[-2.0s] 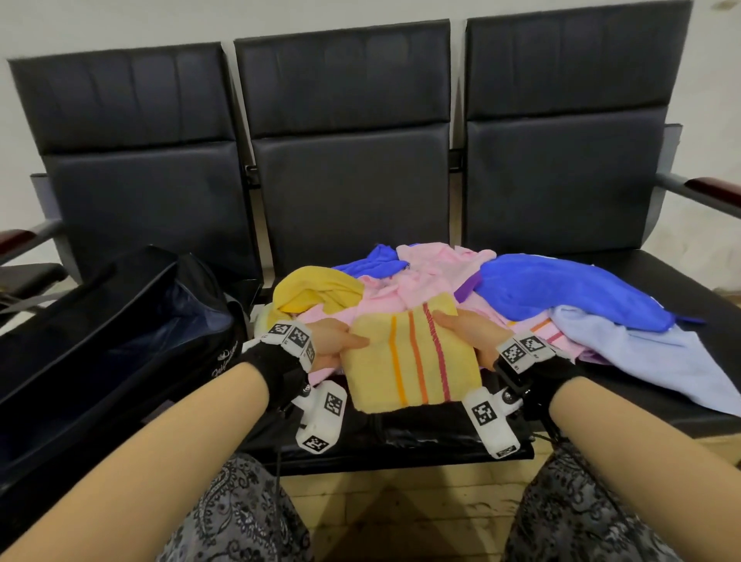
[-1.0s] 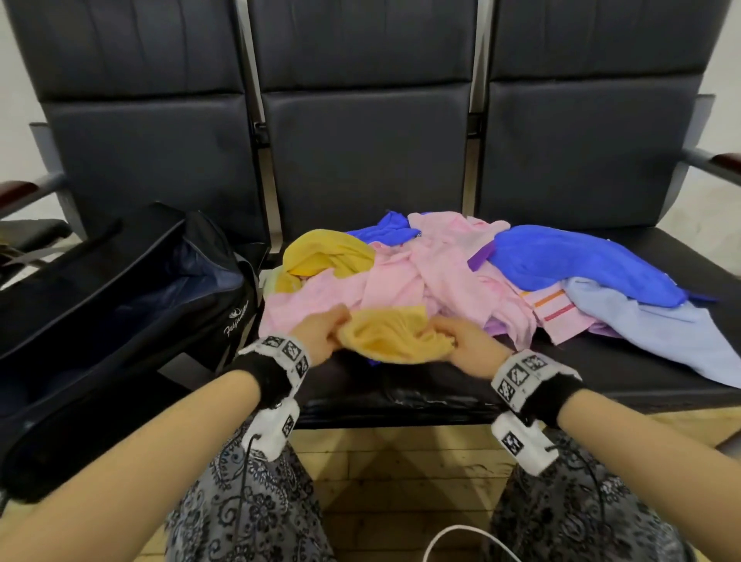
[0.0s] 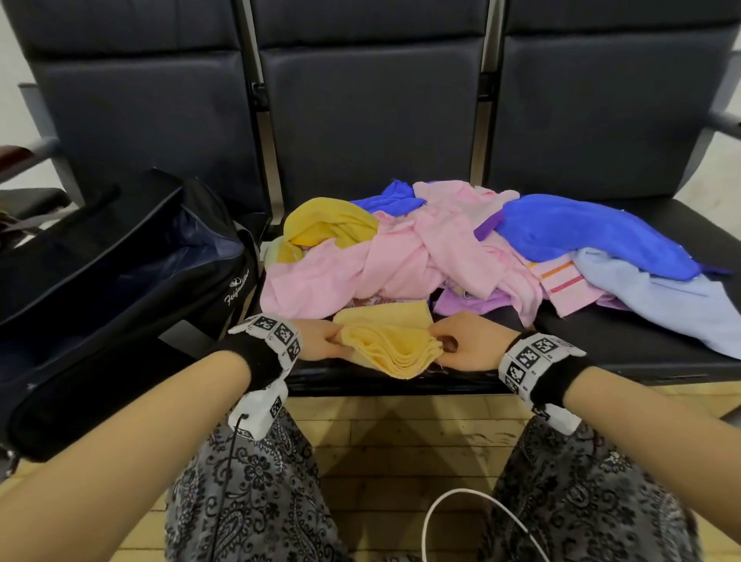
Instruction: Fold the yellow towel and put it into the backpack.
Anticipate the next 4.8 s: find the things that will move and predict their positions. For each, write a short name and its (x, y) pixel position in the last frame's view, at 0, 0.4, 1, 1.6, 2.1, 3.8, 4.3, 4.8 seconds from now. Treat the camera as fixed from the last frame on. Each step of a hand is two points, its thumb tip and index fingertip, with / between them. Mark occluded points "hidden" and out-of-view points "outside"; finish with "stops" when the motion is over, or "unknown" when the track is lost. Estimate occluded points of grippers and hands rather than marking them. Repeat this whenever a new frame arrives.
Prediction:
yellow striped towel: (389, 340) (385, 325) (377, 323) (375, 312) (369, 317) (150, 224) (122, 254) (100, 277)
black backpack with blue lining: (125, 301) (125, 301) (125, 301) (125, 301) (125, 301) (134, 328) (121, 314) (131, 302)
left hand: (353, 348)/(346, 345) (353, 317)/(346, 320) (332, 320)/(320, 314) (386, 324)/(387, 305) (357, 304)/(341, 315) (79, 263)/(33, 245) outside outside
right hand: (428, 352)/(440, 348) (418, 326)/(419, 325) (413, 300)/(418, 313) (386, 310)/(381, 302) (383, 314)/(387, 318) (172, 209)/(178, 214) unknown

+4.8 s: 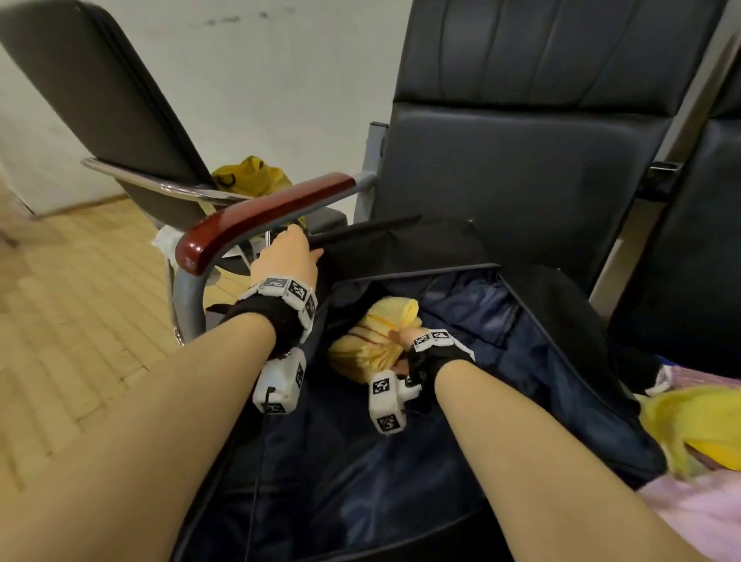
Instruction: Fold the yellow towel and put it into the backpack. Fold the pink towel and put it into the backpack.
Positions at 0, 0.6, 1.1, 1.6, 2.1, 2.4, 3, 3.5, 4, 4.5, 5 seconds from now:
plain pink towel: (700, 516) (700, 516) (700, 516) (700, 516) (700, 516) outside hidden hidden hidden hidden outside
black backpack with blue lining: (399, 400) (392, 419) outside stops
left hand: (319, 245)/(300, 247) (335, 259)/(315, 253) (630, 184)/(592, 216) outside outside outside outside outside unknown
right hand: (383, 336)/(398, 337) (438, 304)/(430, 311) outside unknown

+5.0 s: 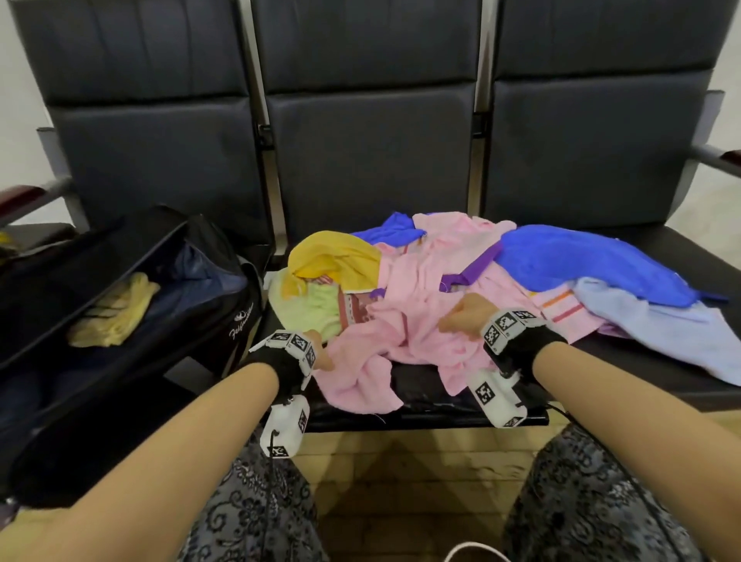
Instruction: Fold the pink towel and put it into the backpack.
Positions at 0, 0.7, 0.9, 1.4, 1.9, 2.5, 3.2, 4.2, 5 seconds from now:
plain pink towel: (394, 345) (401, 329) (402, 334) (413, 328) (416, 334) (416, 325) (408, 261) (391, 221) (410, 247)
left hand: (332, 366)/(312, 356) (340, 282)/(343, 277) (387, 305)/(385, 294) (382, 297)/(404, 288) (420, 274)/(411, 291) (420, 263)/(400, 274) (354, 215)/(343, 218) (238, 137)/(225, 137) (236, 63)/(238, 67)
right hand: (441, 328)/(452, 319) (437, 287)/(433, 292) (420, 295)/(418, 290) (436, 281)/(431, 270) (434, 277)/(426, 283) (421, 267)/(424, 269) (441, 77)/(436, 94) (549, 43)/(539, 66) (584, 75)/(574, 100)

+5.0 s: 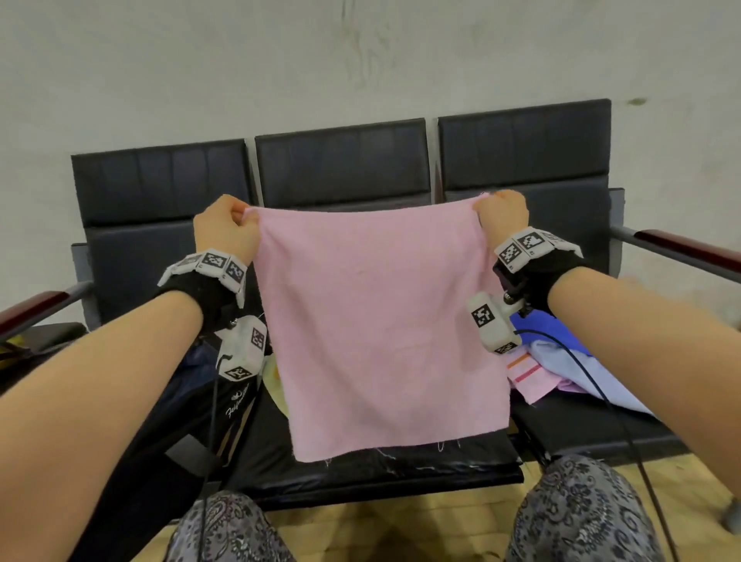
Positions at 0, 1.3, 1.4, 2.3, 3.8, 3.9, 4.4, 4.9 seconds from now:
plain pink towel: (382, 324) (370, 398) (370, 398) (381, 408) (369, 405) (367, 405) (359, 403) (393, 344)
left hand: (248, 208)/(249, 208) (428, 415)/(423, 385) (429, 409)/(429, 388) (452, 419)/(448, 433) (425, 398)/(428, 393) (423, 396)/(425, 391) (421, 408)/(411, 404) (359, 360)/(351, 355)
right hand: (484, 200)/(480, 215) (423, 392)/(433, 387) (426, 394)/(437, 389) (450, 432)/(472, 433) (433, 397)/(435, 395) (430, 390)/(433, 393) (431, 371)/(422, 368) (402, 286)/(408, 299)

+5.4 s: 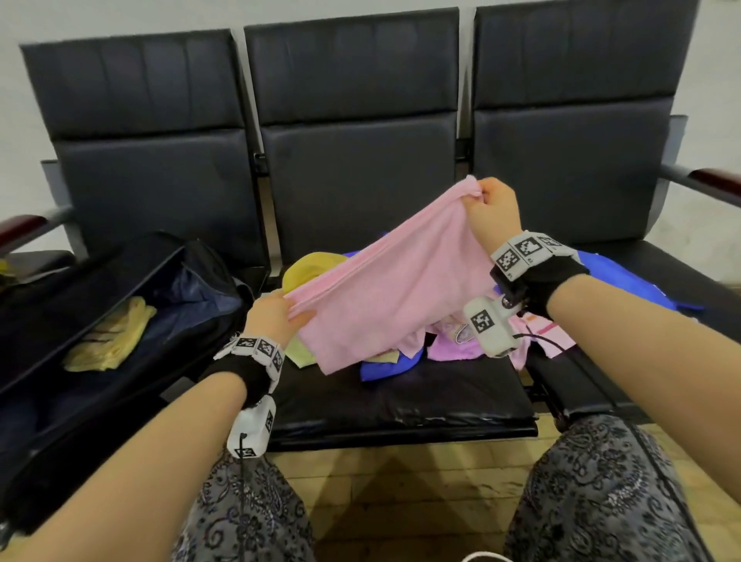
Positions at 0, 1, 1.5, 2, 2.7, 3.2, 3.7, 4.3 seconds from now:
plain pink towel: (394, 284) (395, 308) (369, 286) (362, 381) (383, 381) (404, 371) (404, 373) (400, 353)
left hand: (310, 307)/(293, 315) (281, 277)/(285, 275) (264, 269)/(271, 262) (276, 394)/(263, 401) (323, 327)/(324, 323) (461, 398)/(457, 379) (466, 397)/(459, 385) (363, 373)/(366, 350)
right hand: (467, 182)/(469, 207) (495, 250)/(490, 258) (464, 270)/(469, 264) (447, 369)/(452, 389) (437, 408)/(454, 377) (468, 405)/(474, 398) (455, 379)/(450, 378) (434, 354)/(417, 343)

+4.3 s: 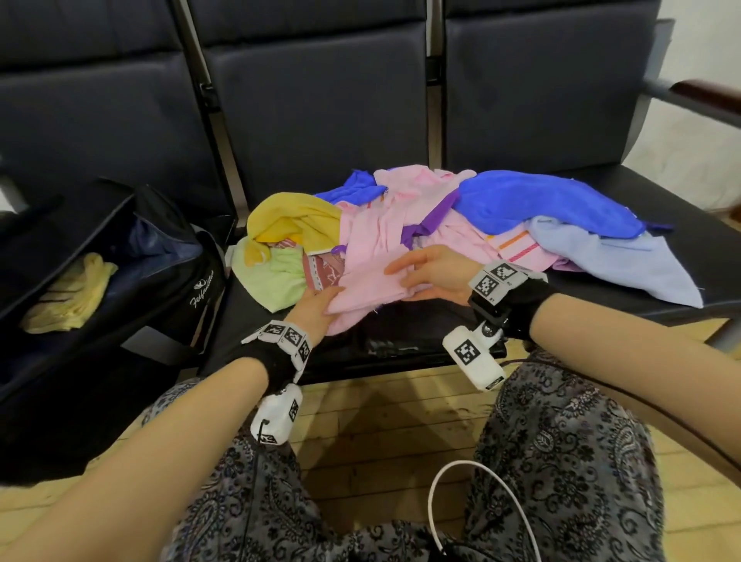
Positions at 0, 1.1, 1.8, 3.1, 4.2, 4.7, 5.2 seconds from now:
plain pink towel: (370, 287) (332, 252) (342, 321) (346, 314) (332, 313) (334, 314) (319, 284)
left hand: (335, 310)/(337, 288) (292, 239)/(284, 240) (307, 334)/(323, 322) (314, 304)/(300, 292) (316, 287)/(307, 297) (335, 300)/(315, 294) (315, 242)/(309, 233)
right hand: (403, 285)/(386, 274) (366, 235)/(362, 226) (394, 321)/(374, 322) (375, 295)/(370, 299) (358, 312)/(352, 298) (353, 322)/(350, 301) (295, 276)/(293, 256)

